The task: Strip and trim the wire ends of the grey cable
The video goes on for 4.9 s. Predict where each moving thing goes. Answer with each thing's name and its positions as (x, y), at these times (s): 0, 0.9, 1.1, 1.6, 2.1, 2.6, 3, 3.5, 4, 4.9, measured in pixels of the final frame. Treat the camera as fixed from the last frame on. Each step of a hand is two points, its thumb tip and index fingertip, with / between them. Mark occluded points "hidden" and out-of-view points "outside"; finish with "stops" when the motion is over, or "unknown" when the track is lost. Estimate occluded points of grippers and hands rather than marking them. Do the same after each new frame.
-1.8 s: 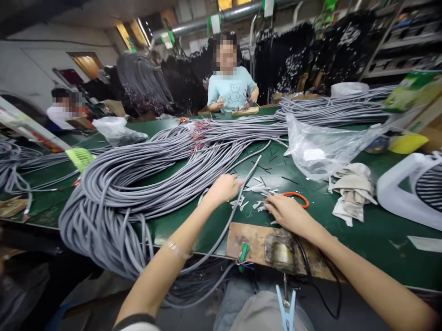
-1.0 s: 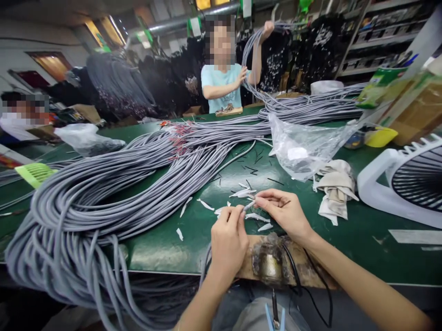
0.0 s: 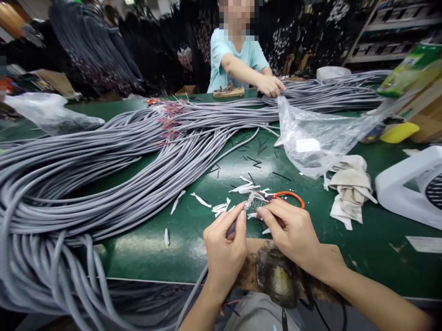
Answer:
left hand: (245, 217)/(248, 205) (244, 215)/(248, 212) (246, 217)/(248, 212) (249, 222)/(252, 215) (246, 218)/(250, 219) (240, 215)/(248, 222) (250, 221)/(254, 216) (250, 222)/(251, 215) (239, 218)/(247, 223) (232, 213)/(237, 229)
right hand: (261, 212)/(261, 223) (266, 214)/(264, 218) (263, 215)/(262, 218) (260, 220)/(258, 229) (265, 213)/(264, 215) (266, 210)/(264, 217) (258, 215)/(258, 225) (258, 215)/(250, 212) (258, 212)/(256, 224) (261, 214)/(256, 217)

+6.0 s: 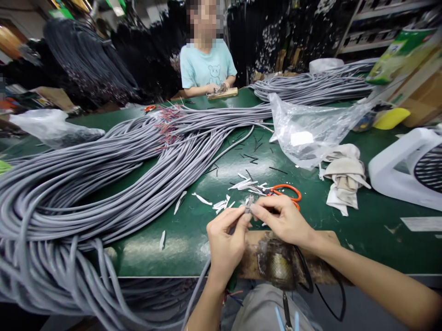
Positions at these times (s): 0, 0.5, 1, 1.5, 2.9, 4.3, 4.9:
grey cable: (240, 218) (240, 216) (244, 216) (249, 229) (231, 221) (236, 222) (244, 214)
thin dark metal pick: hidden (264, 206) (266, 207) hidden (271, 219) hidden (272, 202)
left hand: (249, 215)/(252, 210) (249, 215)/(248, 209) (251, 211)/(255, 232) (257, 213)/(261, 219) (243, 212)/(244, 208) (237, 204)/(240, 213) (244, 216)/(235, 202)
right hand: (252, 208)/(256, 224) (250, 209)/(246, 205) (249, 209)/(250, 215) (260, 202)/(259, 213) (258, 212)/(270, 231) (247, 213)/(244, 205) (254, 201)/(250, 206)

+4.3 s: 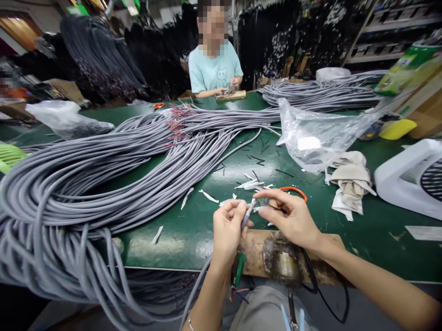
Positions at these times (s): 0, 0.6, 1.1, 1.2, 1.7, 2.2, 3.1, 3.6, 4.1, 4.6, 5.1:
grey cable: (245, 219) (254, 211) (244, 213) (242, 210) (249, 217) (242, 215) (244, 218) (241, 218) (248, 218) (255, 213) (250, 209)
thin dark metal pick: hidden (282, 201) (270, 233) (268, 261) (272, 223) hidden hidden (256, 243) (282, 237) (276, 233) (271, 230)
left hand: (247, 202)/(248, 211) (255, 213)/(245, 200) (252, 212)/(249, 207) (249, 209)/(247, 203) (260, 216)/(258, 209) (253, 212)/(252, 201) (251, 215)/(245, 196) (248, 213)/(236, 193) (255, 217)/(255, 203) (260, 217)/(249, 202) (253, 211)/(247, 193)
right hand: (258, 210)/(254, 203) (265, 200)/(259, 204) (266, 224)/(263, 234) (265, 234)/(262, 243) (268, 212)/(263, 215) (270, 210)/(273, 204) (266, 206)/(266, 208) (260, 230)/(266, 235) (265, 213)/(259, 215) (261, 207)/(258, 205) (256, 220)/(257, 232)

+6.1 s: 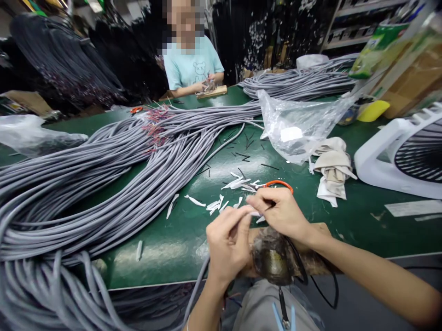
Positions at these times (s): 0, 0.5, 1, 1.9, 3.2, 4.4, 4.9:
grey cable: (242, 216) (237, 220) (242, 225) (242, 233) (233, 216) (216, 210) (214, 217)
orange-handled scissors: (268, 188) (268, 188) (268, 188) (268, 188) (268, 188) (264, 191) (255, 195)
thin dark metal pick: hidden hidden hidden (267, 197) (260, 211) hidden hidden
left hand: (249, 220)/(259, 214) (241, 221)/(251, 218) (243, 224)/(252, 221) (246, 237)/(256, 238) (237, 212)/(242, 210) (222, 208)/(221, 203) (217, 207)/(224, 213)
right hand: (251, 195)/(270, 214) (246, 210)/(253, 220) (246, 208)/(260, 222) (251, 218)/(259, 221) (239, 232)/(255, 233) (262, 201)/(258, 199) (257, 197)/(257, 190)

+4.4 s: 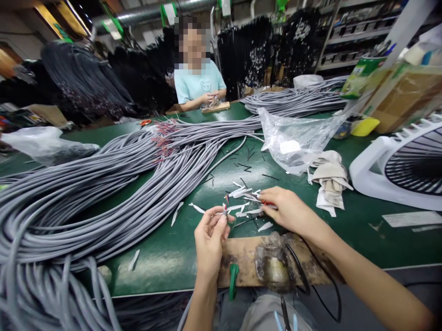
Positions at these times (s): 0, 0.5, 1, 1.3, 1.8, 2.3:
grey cable: (220, 217) (218, 223) (225, 228) (224, 231) (232, 220) (228, 217)
orange-handled scissors: (264, 200) (257, 203) (253, 214) (252, 214) (250, 203) (254, 208)
left hand: (225, 215)/(224, 210) (221, 213)/(228, 220) (229, 215)/(237, 218) (228, 214)/(237, 222) (244, 218)/(242, 211) (233, 210)/(236, 206)
right hand: (262, 209)/(259, 208) (258, 205)/(258, 198) (255, 212)/(252, 210) (258, 211)/(258, 214) (236, 208)/(245, 203) (238, 215)/(247, 211)

